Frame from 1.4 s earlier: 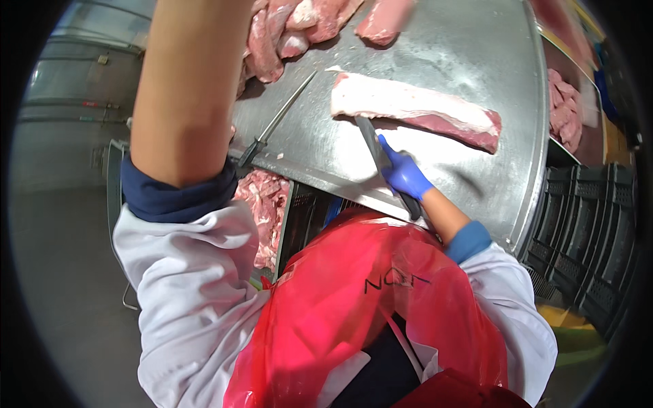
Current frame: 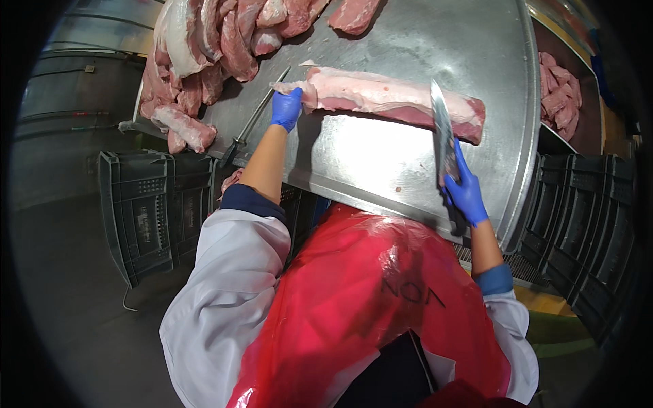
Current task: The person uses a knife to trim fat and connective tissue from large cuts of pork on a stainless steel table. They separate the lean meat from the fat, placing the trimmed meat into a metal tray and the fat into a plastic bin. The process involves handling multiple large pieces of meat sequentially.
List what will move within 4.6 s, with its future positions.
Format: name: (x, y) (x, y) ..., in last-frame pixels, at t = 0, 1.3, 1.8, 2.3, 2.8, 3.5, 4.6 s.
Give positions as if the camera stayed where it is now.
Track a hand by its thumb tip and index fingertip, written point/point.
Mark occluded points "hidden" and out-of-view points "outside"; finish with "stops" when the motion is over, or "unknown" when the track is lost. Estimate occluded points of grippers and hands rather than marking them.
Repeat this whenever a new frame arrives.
black-handled butcher knife: (444, 141) (336, 126) (481, 114) (469, 145) (472, 135) (468, 122) (508, 165)
small pale fat trimming: (290, 89) (567, 179) (530, 209) hidden hidden hidden hidden
left hand: (302, 92)/(301, 87) (531, 220)/(546, 172) (353, 121)/(349, 87) (354, 131)/(351, 104) (356, 129)/(352, 103) (346, 123)/(352, 94) (442, 124)/(441, 103)
right hand: (447, 177)/(456, 140) (344, 157)/(348, 121) (475, 121)/(495, 101) (467, 148)/(487, 124) (466, 143)/(485, 120) (461, 143)/(476, 115) (494, 181)/(518, 162)

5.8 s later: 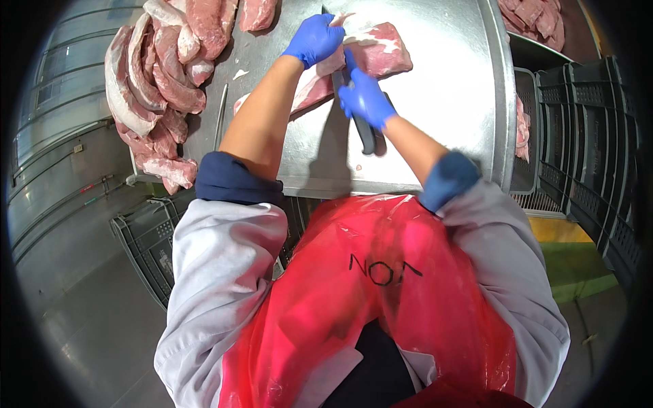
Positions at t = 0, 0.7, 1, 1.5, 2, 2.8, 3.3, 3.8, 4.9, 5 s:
black-handled butcher knife: (345, 84) (320, 116) (306, 123) (283, 99) (269, 97) (240, 141) (225, 117) (294, 137) (358, 59) (316, 63)
long wide strip of pork fat: (332, 43) (300, 59) (277, 67) (249, 70) (232, 75) (149, 114) (120, 105) hidden hidden hidden
left hand: (339, 33)/(336, 33) (305, 22)/(306, 27) (285, 20)/(289, 27) (249, 25)/(261, 25) (223, 28)/(235, 25) (102, 56)/(105, 56) unknown
right hand: (344, 92)/(346, 54) (319, 117)/(321, 77) (307, 122)/(308, 84) (279, 102)/(282, 72) (261, 112)/(265, 96) (241, 140)/(237, 110) (222, 134)/(222, 100) (309, 149)/(286, 105) (379, 78)/(362, 39) (347, 74)/(314, 47)

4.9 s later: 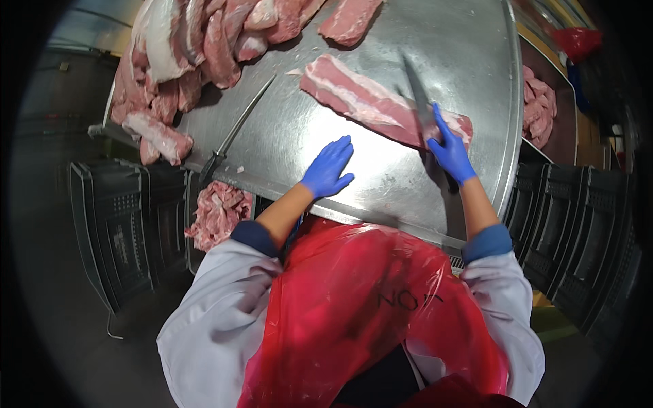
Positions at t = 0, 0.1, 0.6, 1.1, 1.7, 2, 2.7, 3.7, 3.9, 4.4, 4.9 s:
black-handled butcher knife: (426, 117) (392, 103) (401, 117) (462, 184) (392, 130) (381, 109) (370, 118) (335, 127) (328, 122) (295, 130) (352, 144)
long pork loin: (386, 106) (386, 106) (386, 106) (386, 106) (391, 112) (388, 112) (372, 111) stops
narrow strip of connective tissue: hidden hidden hidden hidden hidden (347, 100) (354, 106) (349, 105) (347, 101) (321, 99) (496, 120)
left hand: (353, 174)/(352, 144) (323, 183)/(317, 158) (284, 193)/(275, 181) (365, 138)/(356, 141) (378, 122)/(371, 124) (385, 122)/(379, 126) (388, 121)/(388, 121) (385, 125)/(383, 128) (384, 126)/(380, 128) (382, 130)/(381, 127) (491, 123)/(487, 139)
right hand: (433, 139)/(439, 105) (411, 124)/(400, 91) (431, 145)/(413, 116) (463, 207)/(467, 176) (396, 147)/(398, 116) (383, 141)/(390, 110) (365, 171)/(372, 159) (327, 141)/(350, 118) (319, 136)/(338, 109) (288, 133)/(300, 116) (352, 180)/(361, 149)

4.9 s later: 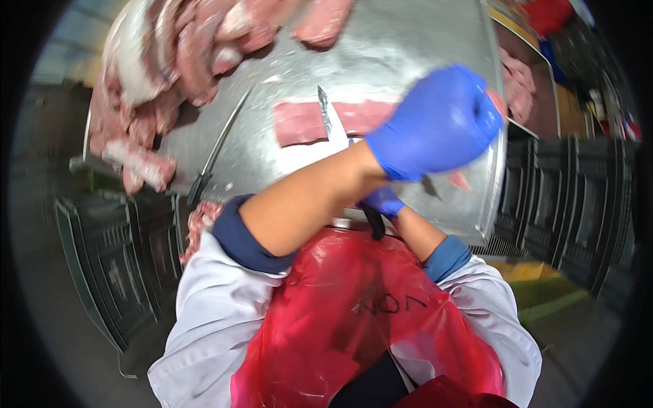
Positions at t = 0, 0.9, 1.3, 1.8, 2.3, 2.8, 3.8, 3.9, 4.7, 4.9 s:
black-handled butcher knife: (341, 146) (457, 137) (457, 153) (451, 145) (480, 151) (451, 143) (453, 192) (457, 195) (441, 119) (426, 135)
long pork loin: (357, 119) (372, 117) (372, 129) (379, 141) (397, 145) (393, 144) (378, 146) stops
left hand: (491, 108)/(487, 123) (342, 128)/(326, 94) (350, 159)/(341, 120) (360, 174)/(352, 136) (443, 120)/(440, 107) (437, 81)/(433, 80) (378, 134)/(372, 134) (377, 133)/(371, 134) (412, 102)/(404, 103) (407, 98)/(402, 100)
right hand: (346, 183)/(350, 150) (458, 153)/(462, 124) (458, 168)/(465, 138) (449, 165)/(458, 137) (474, 164)/(492, 141) (453, 147)/(452, 120) (457, 203)/(459, 170) (463, 213)/(464, 178) (436, 126)/(450, 103) (428, 146)/(428, 118)

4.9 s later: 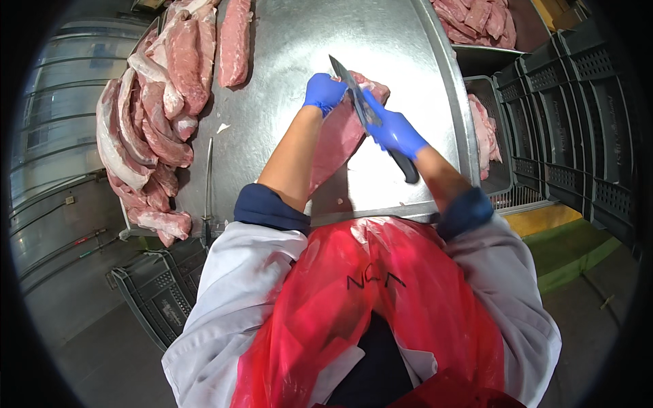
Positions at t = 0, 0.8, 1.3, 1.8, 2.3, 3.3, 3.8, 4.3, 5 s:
black-handled butcher knife: (367, 114) (356, 149) (330, 140) (332, 181) (310, 171) (277, 193) (249, 214) (403, 191) (458, 190)
long pork loin: (331, 141) (314, 147) stops
long ragged strip of silverskin: (341, 82) (329, 87) (322, 88) (289, 106) (266, 132) (171, 215) (157, 215) hidden hidden
left hand: (340, 84)/(338, 88) (335, 71)/(334, 74) (324, 64)/(328, 67) (281, 64)/(283, 69) (248, 71)/(255, 75) (98, 165)/(99, 172) (33, 143)/(36, 151) unknown
right hand: (372, 126)/(364, 95) (355, 151)/(348, 119) (335, 153)/(327, 120) (335, 185)/(328, 152) (319, 185)/(311, 151) (282, 208)/(274, 180) (267, 218)/(250, 190) (403, 213)/(406, 169) (449, 198)/(463, 163)

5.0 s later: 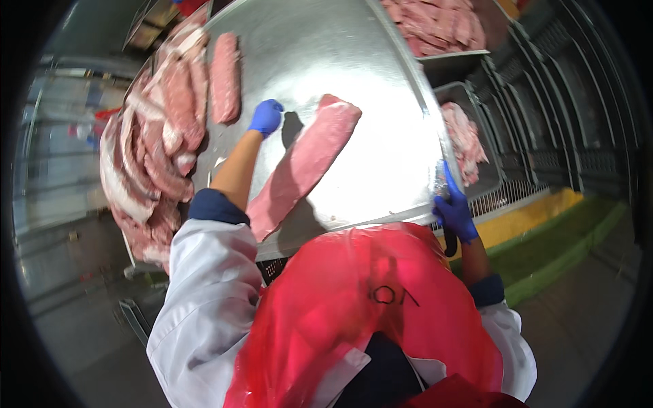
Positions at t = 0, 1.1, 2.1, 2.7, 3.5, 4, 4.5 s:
black-handled butcher knife: (444, 192) (363, 118) (347, 189) (331, 103) (324, 150) (320, 196) (328, 184)
thin pink strip of fat: hidden hidden (306, 107) (303, 101) (298, 95) (260, 115) (149, 236)
left hand: (287, 103)/(285, 107) (336, 102)/(336, 99) (303, 101)/(304, 107) (307, 104)/(303, 104) (302, 98)/(292, 100) (261, 99)/(261, 94) (115, 280)/(107, 255)
right hand: (437, 200)/(445, 166) (360, 128)/(370, 101) (359, 200)/(357, 163) (328, 113)/(337, 86) (323, 154)/(319, 123) (325, 200)/(312, 171) (337, 200)/(323, 171)

